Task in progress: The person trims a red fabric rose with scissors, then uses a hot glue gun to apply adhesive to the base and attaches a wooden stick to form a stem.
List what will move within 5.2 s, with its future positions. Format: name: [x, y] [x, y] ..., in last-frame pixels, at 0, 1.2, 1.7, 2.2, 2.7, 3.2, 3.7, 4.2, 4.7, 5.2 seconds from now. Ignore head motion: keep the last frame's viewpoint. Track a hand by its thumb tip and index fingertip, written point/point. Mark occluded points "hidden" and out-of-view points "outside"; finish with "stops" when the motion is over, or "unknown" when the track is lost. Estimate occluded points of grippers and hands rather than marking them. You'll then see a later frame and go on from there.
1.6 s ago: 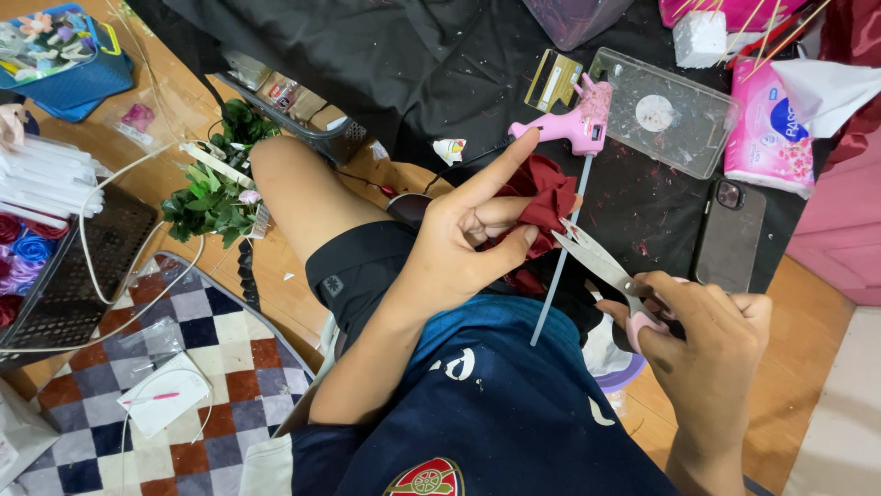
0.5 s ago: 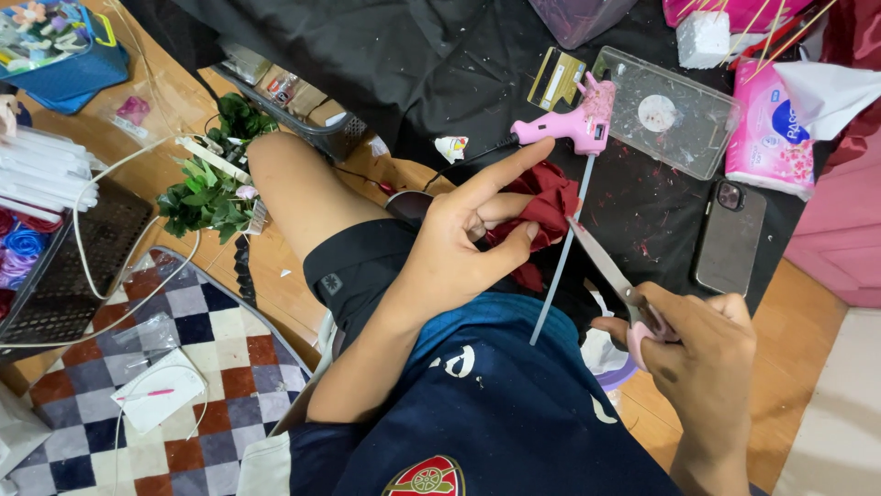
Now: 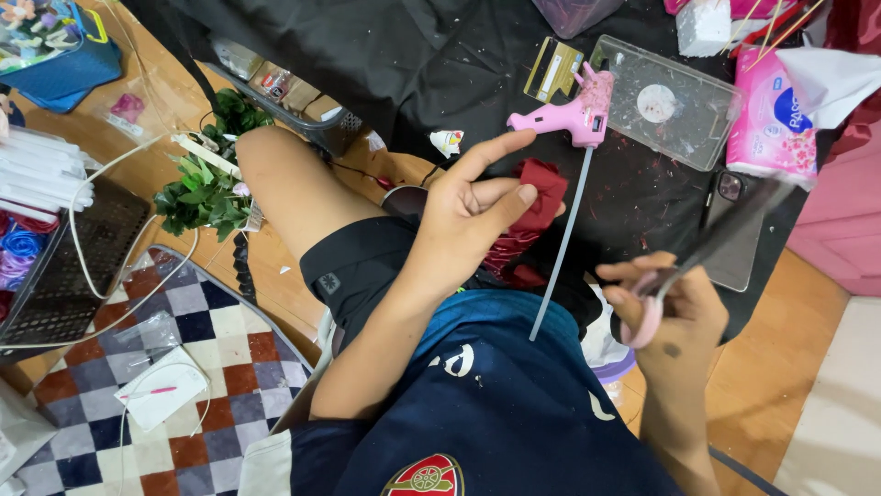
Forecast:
red satin ribbon petal strip: [538, 197] [536, 178] [538, 178] [544, 180] [544, 173] [543, 176] [540, 186] [541, 187] [532, 173] [542, 173]
pink-handled scissors: [674, 270] [634, 255] [621, 257] [623, 259] [650, 254] [626, 265] [631, 265] [635, 263] [667, 262] [630, 260]
left hand: [533, 191]/[533, 133] [532, 201]/[481, 103] [532, 195]/[481, 99] [539, 206]/[496, 108] [542, 210]/[489, 98] [539, 205]/[499, 101] [532, 209]/[518, 117] [528, 211]/[523, 128] [530, 203]/[505, 112] [533, 212]/[502, 100]
right hand: [603, 292]/[635, 269] [621, 256]/[644, 257] [602, 265]/[628, 267] [601, 262]/[630, 272] [614, 263]/[658, 303] [587, 285]/[623, 272] [613, 282]/[640, 275] [623, 275]/[654, 262] [613, 302]/[663, 266] [610, 276]/[644, 261]

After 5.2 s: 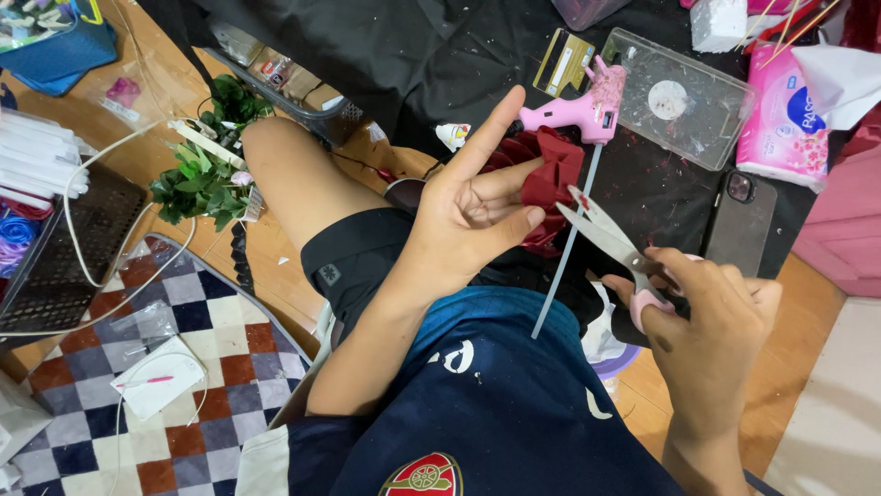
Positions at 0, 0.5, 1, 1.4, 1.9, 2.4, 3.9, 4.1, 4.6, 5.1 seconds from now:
red satin ribbon petal strip: [552, 172] [548, 172] [553, 160] [590, 232] [597, 230] [567, 224] [549, 208] [546, 205] [546, 215] [544, 204]
pink-handled scissors: [636, 260] [647, 262] [655, 263] [694, 202] [703, 212] [648, 240] [628, 282] [621, 284] [620, 293] [641, 281]
left hand: [542, 213]/[512, 95] [539, 211]/[504, 90] [538, 208]/[476, 86] [577, 259]/[586, 136] [587, 256]/[594, 248] [574, 239]/[581, 231] [553, 215]/[558, 223] [551, 213]/[555, 221] [550, 221]/[554, 230] [552, 216]/[561, 216]
right hand: [615, 277]/[650, 261] [635, 269]/[673, 268] [623, 285]/[664, 262] [610, 236]/[641, 216] [622, 234]/[653, 209] [581, 277]/[620, 227] [591, 323]/[627, 298] [589, 316]/[618, 295] [581, 334]/[616, 308] [596, 321]/[638, 293]

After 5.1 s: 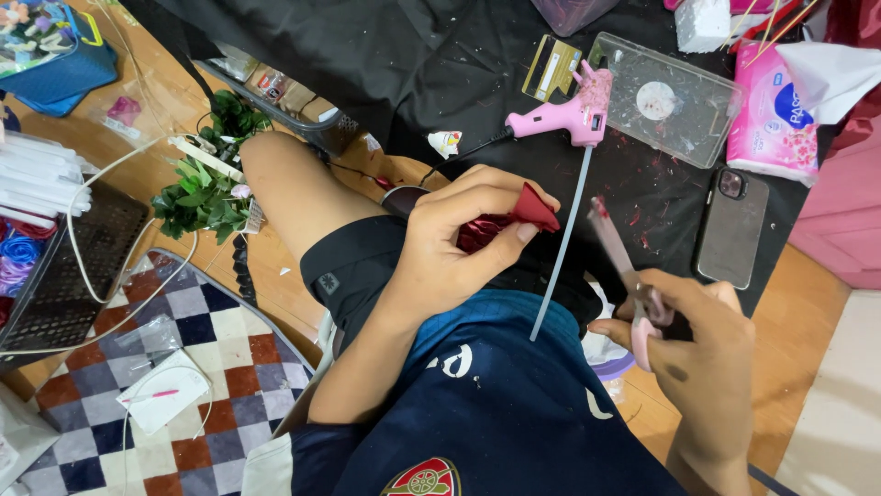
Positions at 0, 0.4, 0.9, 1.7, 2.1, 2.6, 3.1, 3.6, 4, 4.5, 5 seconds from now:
red satin ribbon petal strip: [530, 211] [535, 210] [534, 208] [535, 176] [533, 178] [530, 180] [530, 187] [529, 189] [528, 198] [534, 198] [506, 177]
pink-handled scissors: [633, 282] [621, 285] [624, 285] [631, 277] [618, 264] [613, 253] [615, 253] [614, 252] [612, 252] [621, 264] [688, 224]
left hand: [538, 222]/[547, 222] [540, 226]/[543, 212] [543, 225]/[542, 213] [523, 190]/[531, 183] [519, 180]/[512, 225] [521, 181]/[500, 234] [514, 179]/[498, 232] [515, 183]/[504, 236] [515, 183]/[510, 235] [515, 180]/[505, 237] [489, 156]/[519, 172]
right hand: [591, 324]/[631, 295] [586, 316]/[625, 297] [592, 304]/[634, 302] [594, 305]/[637, 315] [597, 281]/[631, 262] [598, 258]/[627, 253] [601, 257]/[630, 259] [600, 263]/[629, 257] [606, 258]/[624, 268] [593, 268]/[629, 277] [655, 251]/[724, 230]

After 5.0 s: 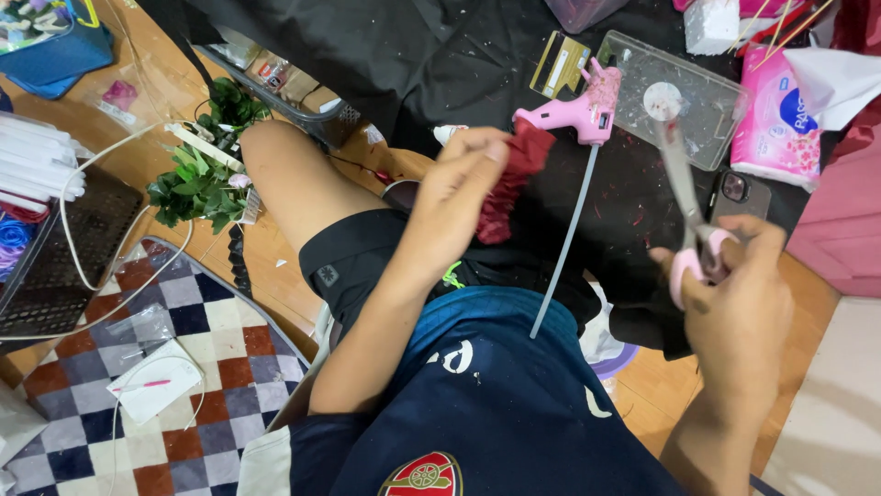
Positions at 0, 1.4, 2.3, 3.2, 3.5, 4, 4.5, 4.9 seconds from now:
red satin ribbon petal strip: [515, 172] [393, 141] [438, 166] [494, 156] [498, 156] [481, 176] [465, 169] [459, 165]
pink-handled scissors: [694, 225] [462, 33] stops
left hand: [499, 150]/[528, 167] [356, 86]/[388, 115] [405, 102]/[439, 124] [502, 178]/[467, 93] [505, 179]/[475, 97] [487, 157]/[455, 84] [463, 136]/[422, 71] [451, 130]/[402, 67]
right hand: [659, 252]/[728, 232] [413, 167]/[403, 163] [465, 177]/[462, 190] [555, 155]/[564, 168] [521, 178]/[524, 176] [509, 221]/[509, 217] [487, 232]/[479, 224] [508, 219]/[513, 199]

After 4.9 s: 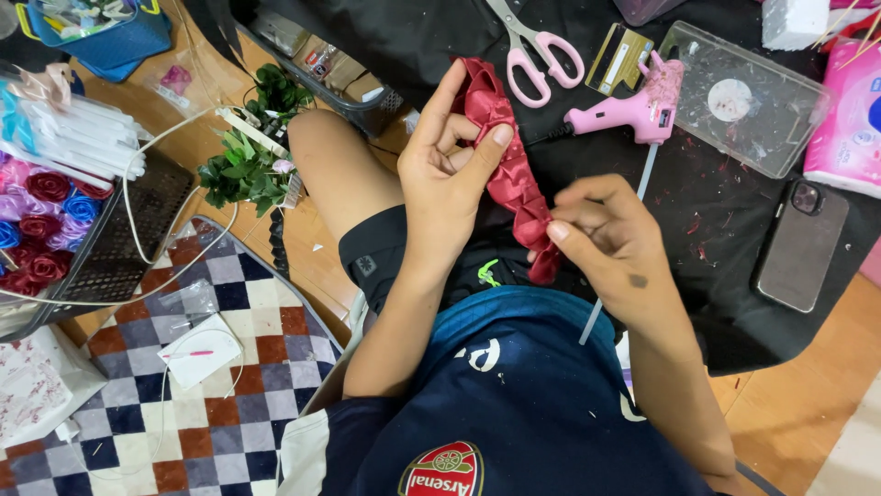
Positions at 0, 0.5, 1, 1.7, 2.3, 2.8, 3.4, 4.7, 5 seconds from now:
red satin ribbon petal strip: [508, 168] [582, 201] [590, 206] [557, 200] [487, 175] [444, 154] [436, 170] [440, 154] [443, 150]
pink-handled scissors: [519, 30] [519, 30] [519, 30] [519, 30] [518, 28] [564, 29] [566, 237] [575, 240] [573, 241]
left hand: [502, 132]/[455, 65] [565, 250]/[579, 177] [573, 210]/[587, 193] [583, 222]/[581, 204] [502, 184]/[505, 169] [445, 157]/[456, 156] [435, 163]/[451, 161] [456, 151]/[469, 139] [458, 149]/[472, 136]
right hand: [556, 226]/[562, 205] [609, 198]/[602, 206] [590, 218]/[602, 203] [580, 208]/[601, 220] [549, 77]/[549, 45] [590, 67]/[580, 23] [613, 277]/[590, 238] [610, 286]/[610, 258] [607, 287]/[609, 262]

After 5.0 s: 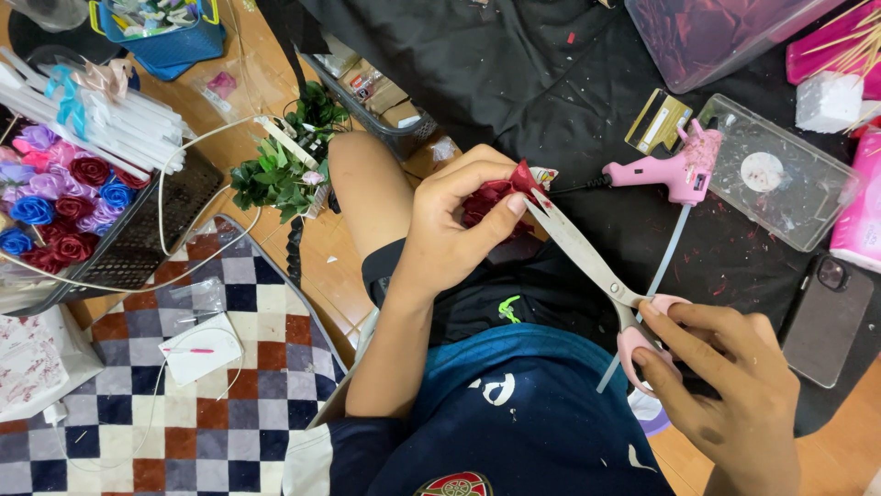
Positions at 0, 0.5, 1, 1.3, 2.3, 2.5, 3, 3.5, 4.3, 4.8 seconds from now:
red satin ribbon petal strip: [505, 192] [512, 191] [524, 195] [526, 202] [542, 205] [547, 212] [551, 221] [557, 182] [574, 182] [587, 183]
pink-handled scissors: [619, 292] [623, 292] [629, 295] [620, 291] [644, 300] [646, 303] [641, 315] [670, 312] [630, 312] [610, 306]
left hand: [521, 193]/[533, 182] [532, 196]/[543, 180] [541, 204]/[552, 188] [550, 209]/[558, 194] [563, 212]/[568, 201] [563, 220]/[571, 211] [551, 227]/[567, 230] [558, 209]/[564, 170] [550, 196]/[553, 150] [559, 202]/[562, 156]
right hand: [641, 339]/[646, 315] [641, 336]/[646, 312] [640, 343]/[649, 298] [630, 339]/[645, 301] [646, 346]/[664, 307] [650, 352]/[668, 310] [650, 365]/[662, 320] [666, 353]/[683, 310] [633, 355]/[643, 312] [613, 352]/[620, 304]

